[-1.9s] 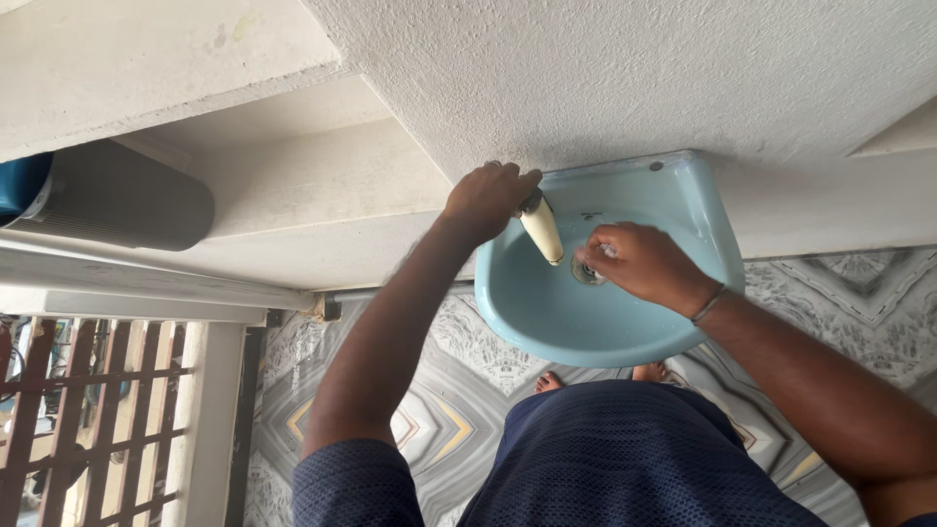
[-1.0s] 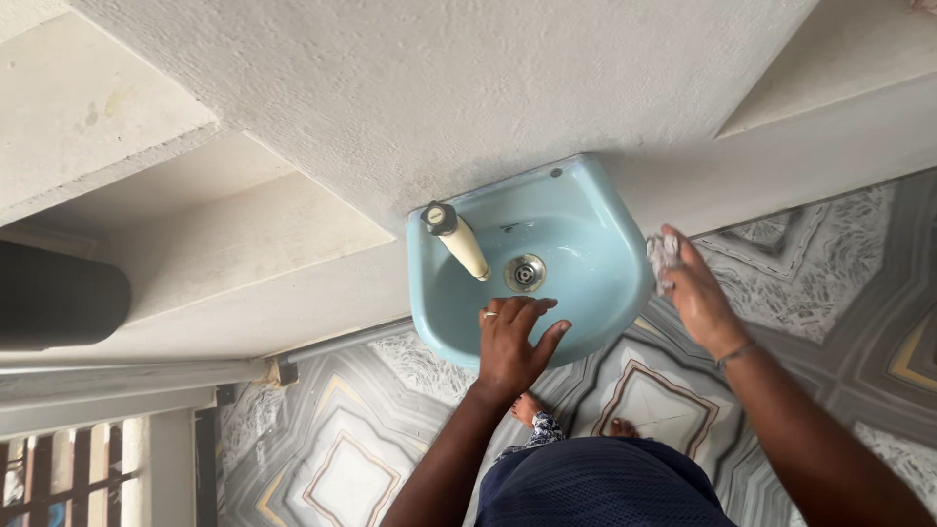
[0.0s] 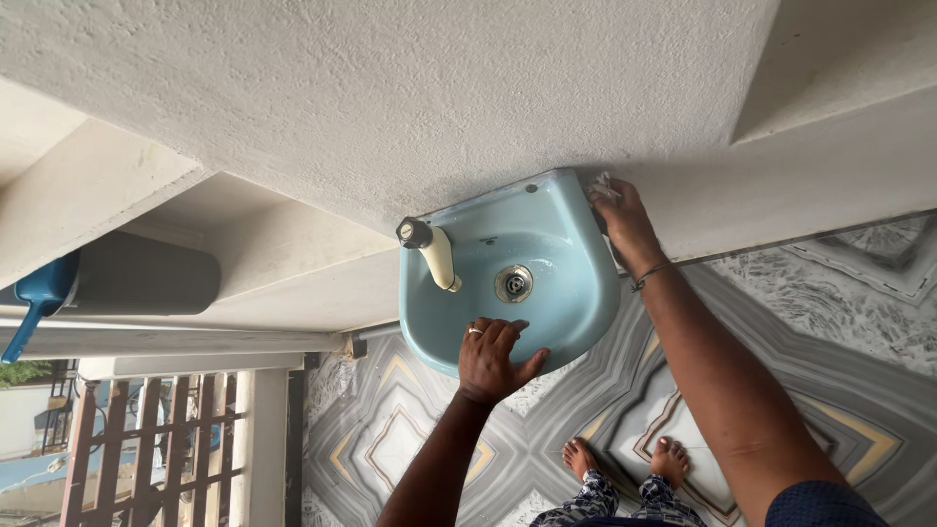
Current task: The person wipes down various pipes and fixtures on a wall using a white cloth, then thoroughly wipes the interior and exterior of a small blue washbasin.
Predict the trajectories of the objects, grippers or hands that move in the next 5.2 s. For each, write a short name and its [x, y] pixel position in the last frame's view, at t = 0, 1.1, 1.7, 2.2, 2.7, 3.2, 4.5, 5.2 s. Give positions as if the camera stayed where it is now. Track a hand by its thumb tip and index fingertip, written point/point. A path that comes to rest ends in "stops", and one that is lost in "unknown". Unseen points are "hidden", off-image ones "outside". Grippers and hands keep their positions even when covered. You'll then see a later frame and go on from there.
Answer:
white cloth: [603, 187] [598, 210] [586, 209] [618, 294] [573, 355] [530, 375] hidden [442, 402]
left hand: [547, 348]/[524, 323] [588, 336]/[570, 314] [580, 339]/[564, 319] [558, 339]/[567, 324] [482, 348]/[490, 340] [481, 357]/[487, 354] [470, 357]/[482, 351] [437, 415]/[449, 385]
right hand: [595, 195]/[597, 184] [599, 216]/[594, 199] [586, 216]/[580, 194] [613, 308]/[622, 284] [577, 331]/[573, 319] [554, 352]/[546, 337] [512, 334]/[502, 333] [460, 421]/[456, 388]

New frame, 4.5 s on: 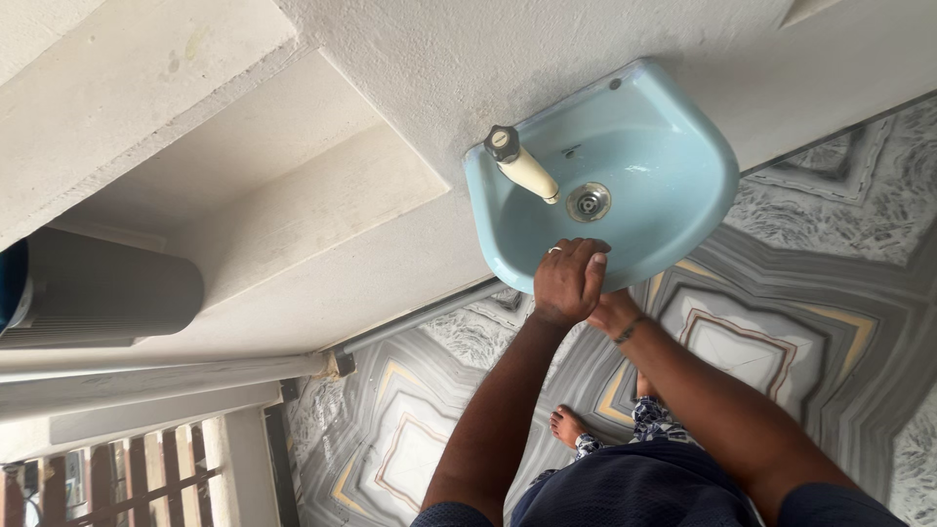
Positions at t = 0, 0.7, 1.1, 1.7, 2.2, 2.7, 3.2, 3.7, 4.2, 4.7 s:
white cloth: hidden [553, 324] [623, 312] [516, 275] [484, 201] [483, 205] [521, 209] [520, 227] hidden hidden
left hand: [599, 253]/[605, 249] [555, 338]/[545, 311] [591, 299]/[614, 288] [511, 278]/[528, 264] [482, 200]/[483, 192] [485, 209]/[489, 197] [512, 214]/[535, 210] [505, 209]/[521, 202] [529, 194]/[545, 180] [531, 203]/[541, 186]
right hand: [588, 255]/[572, 258] [588, 336]/[571, 303] [600, 246]/[601, 206] [604, 245]/[597, 217] [609, 250]/[598, 231] [614, 253]/[604, 241] [615, 258]/[602, 245] stops

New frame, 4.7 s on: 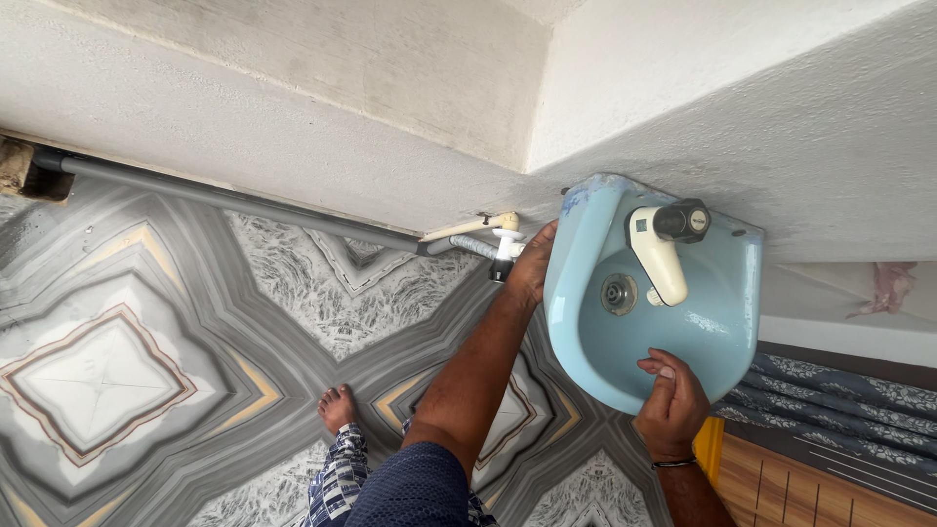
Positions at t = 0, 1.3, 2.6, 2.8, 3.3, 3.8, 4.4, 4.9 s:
white cloth: hidden [555, 227] [549, 231] [542, 243] [543, 252] [511, 327] [537, 326] [530, 313]
left hand: [572, 233]/[584, 223] [553, 247]/[557, 224] [567, 238]/[579, 238] [537, 220]/[574, 231] [550, 224]/[572, 235] [500, 308]/[518, 300] [535, 338]/[556, 331] [521, 299]/[552, 296]
right hand: [669, 369]/[653, 351] [548, 354]/[574, 305] [549, 346]/[577, 300] stops

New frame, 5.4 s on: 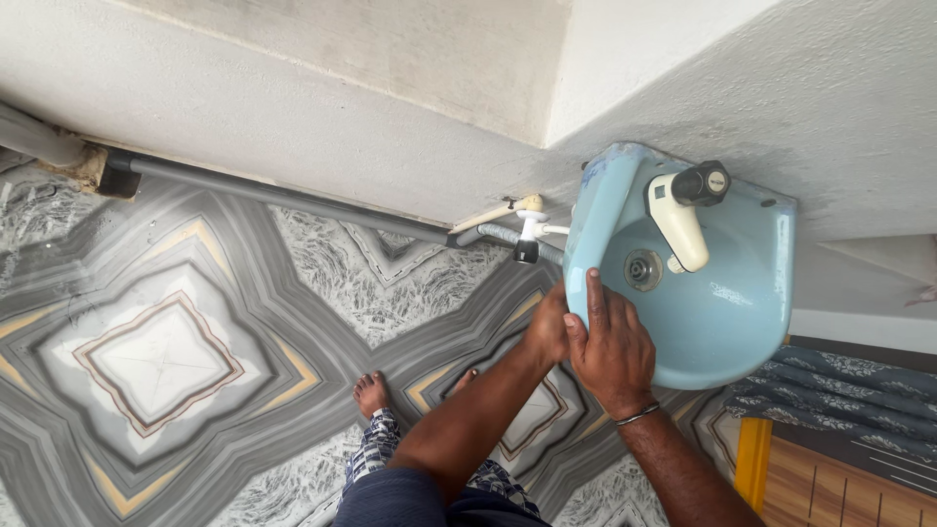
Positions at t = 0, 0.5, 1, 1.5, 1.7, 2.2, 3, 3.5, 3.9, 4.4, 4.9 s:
white cloth: [558, 260] [560, 233] hidden hidden hidden hidden hidden [590, 390] hidden hidden hidden
left hand: [569, 280]/[593, 278] [554, 217]/[590, 226] [560, 234]/[589, 233] [550, 196]/[588, 211] [550, 184]/[598, 202] [548, 294]/[573, 291] [567, 299]/[594, 297] [573, 361]/[593, 375] [732, 345]/[734, 330] [714, 315]/[696, 305] [724, 318]/[704, 301]
right hand: [566, 314]/[594, 269] [568, 315]/[596, 269] [569, 317]/[598, 271] [567, 318]/[597, 272] [566, 317]/[598, 271] [565, 317]/[596, 273] [573, 316]/[605, 272] [587, 409]/[598, 373] [679, 317]/[677, 302] [689, 318]/[684, 300] [668, 295]/[663, 284]

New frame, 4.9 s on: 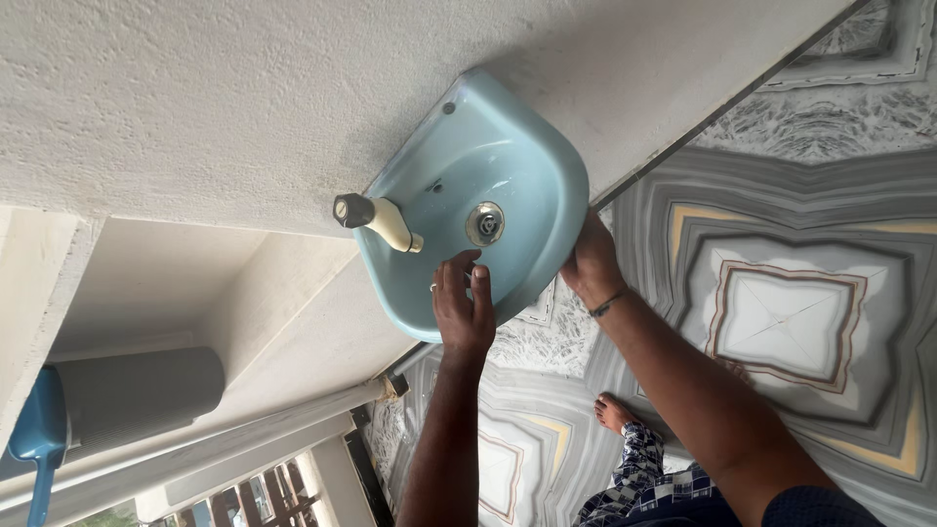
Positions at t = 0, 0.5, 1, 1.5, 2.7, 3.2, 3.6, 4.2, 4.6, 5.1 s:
white cloth: hidden [580, 158] [540, 114] [558, 141] [541, 119] [516, 102] [495, 85] [510, 90] [541, 138] [535, 149]
left hand: [479, 266]/[474, 258] [484, 266]/[479, 260] [485, 276]/[487, 271] [480, 273]/[484, 274] [574, 194]/[538, 148] [579, 203]/[543, 151] [581, 190]/[545, 142] [578, 201]/[543, 156] [581, 200]/[544, 155] [580, 204]/[541, 163]
right hand: [567, 210]/[553, 207] [580, 180]/[564, 169] [548, 132]/[537, 130] [572, 158]/[554, 140] [546, 127]/[532, 116] [528, 107]/[521, 101] [514, 91]/[507, 86] [522, 99]/[512, 89] [558, 146]/[534, 147] [546, 153]/[527, 157]

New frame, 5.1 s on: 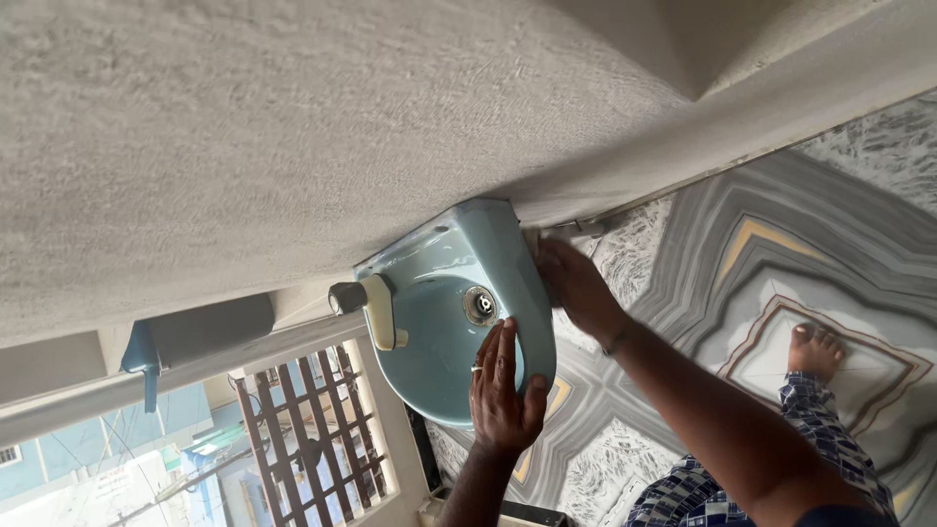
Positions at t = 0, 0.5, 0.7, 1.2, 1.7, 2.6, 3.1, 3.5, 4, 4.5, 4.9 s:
white cloth: [533, 244] [547, 267] [553, 276] [568, 300] [541, 293] [558, 222] [543, 246] [546, 259] [548, 275] [551, 279] [576, 265]
left hand: [534, 372]/[506, 321] [532, 370]/[505, 323] [533, 374]/[506, 327] [544, 366]/[516, 320] [525, 375]/[496, 331] [568, 291]/[514, 258] [562, 303]/[544, 297] [549, 318]/[529, 316] [567, 310]/[552, 304] [571, 314]/[559, 304] [569, 316]/[566, 307]
right hand: [541, 256]/[525, 249] [528, 292]/[514, 300] [531, 293]/[520, 293] [570, 312]/[552, 296] [548, 290]/[541, 266] [554, 260]/[563, 215] [530, 269]/[539, 230] [508, 200]/[508, 183] [532, 297]/[526, 294] [539, 284]/[541, 276] [572, 271]/[575, 262]

